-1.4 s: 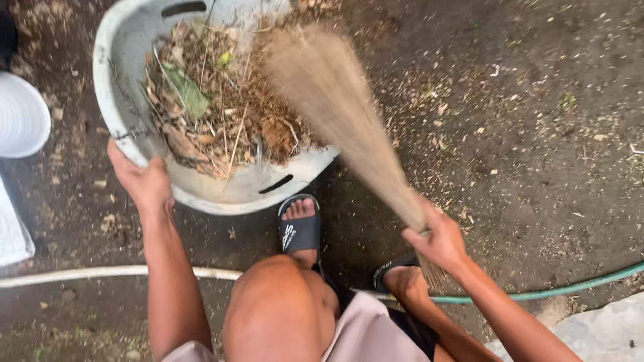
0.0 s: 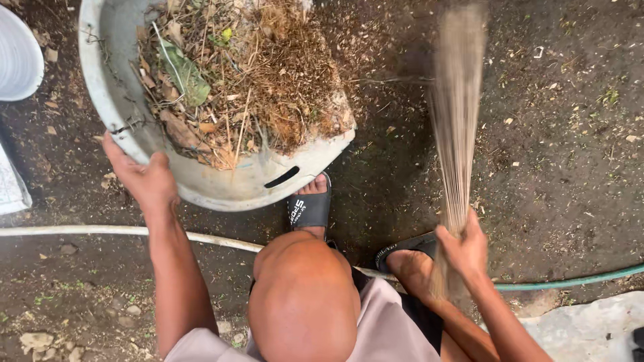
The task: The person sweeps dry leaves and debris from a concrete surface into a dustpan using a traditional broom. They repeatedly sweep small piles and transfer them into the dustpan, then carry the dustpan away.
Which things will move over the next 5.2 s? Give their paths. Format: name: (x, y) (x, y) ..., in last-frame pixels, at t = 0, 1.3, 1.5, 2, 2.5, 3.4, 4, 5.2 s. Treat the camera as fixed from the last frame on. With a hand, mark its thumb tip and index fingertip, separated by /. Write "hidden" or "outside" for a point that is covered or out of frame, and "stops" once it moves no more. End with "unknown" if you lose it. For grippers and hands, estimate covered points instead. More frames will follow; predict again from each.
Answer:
grey plastic basin dustpan: (213, 96) (178, 130) (192, 118) (203, 99) (203, 99) (203, 99) (203, 99) (144, 164)
traditional stick broom: (456, 151) (519, 125) (434, 144) (324, 162) (388, 170) (601, 261) (541, 168) (419, 197)
pile of dry leaves and debris: (236, 85) (236, 85) (236, 85) (211, 86) (213, 86) (225, 84) (223, 81) (152, 149)
left hand: (160, 155)/(117, 123) (134, 202)/(90, 177) (141, 179)/(103, 149) (130, 151)/(73, 129) (290, 87)/(287, 66) (43, 68)/(49, 79) (337, 76)/(339, 36) (165, 255)/(144, 249)
right hand: (431, 227)/(447, 200) (464, 190)/(490, 171) (404, 217)/(419, 197) (392, 240)/(390, 198) (439, 243)/(439, 208) (565, 260)/(588, 238) (491, 201)/(508, 195) (473, 211)/(462, 183)

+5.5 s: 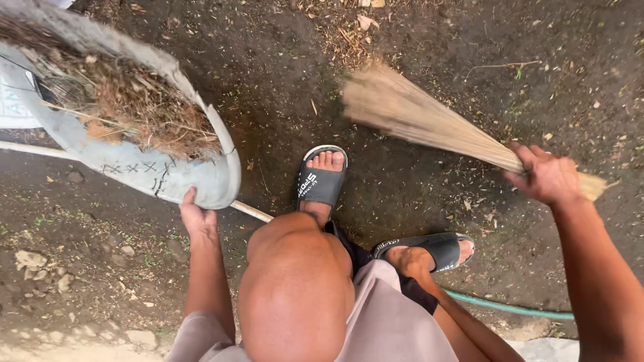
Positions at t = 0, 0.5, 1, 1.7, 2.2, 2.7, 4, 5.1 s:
grey plastic basin dustpan: (121, 116) (125, 103) (134, 94) (245, 37) (291, 15) (278, 4) (285, 51) (150, 101)
traditional stick broom: (458, 131) (377, 130) (389, 116) (574, 179) (499, 176) (567, 116) (468, 86) (393, 233)
pile of dry leaves and debris: (126, 106) (125, 97) (129, 92) (247, 25) (274, 3) outside (274, 43) (166, 79)
left hand: (193, 190)/(185, 181) (189, 188)/(191, 175) (190, 188)/(189, 171) (199, 118)/(194, 107) (211, 90)/(203, 67) (209, 68)/(180, 39) (239, 133)/(227, 115) (122, 291)/(120, 255)
right hand: (505, 178)/(513, 146) (422, 174)/(432, 156) (432, 183)/(448, 163) (536, 237)/(553, 244) (439, 194)/(448, 195) (515, 160)/(535, 150) (500, 171)/(507, 140) (349, 290)/(358, 269)

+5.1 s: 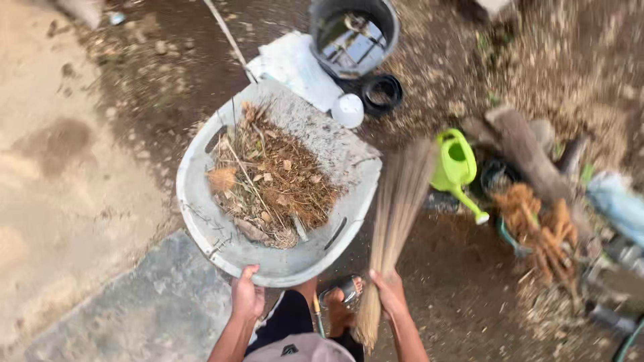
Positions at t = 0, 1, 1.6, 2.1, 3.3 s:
grey plastic basin dustpan: (277, 184) (234, 163) (206, 119) (154, 90) outside
traditional stick broom: (390, 236) (263, 76) (179, 23) (224, 18) outside
pile of dry leaves and debris: (270, 181) (224, 171) (205, 139) (158, 105) outside
left hand: (255, 267)/(250, 253) (256, 231)/(255, 230) (177, 201)/(179, 199) (147, 166)/(125, 164) outside
right hand: (373, 269)/(374, 264) (314, 156)/(319, 141) (277, 80)/(276, 71) (236, 57)/(240, 54) outside

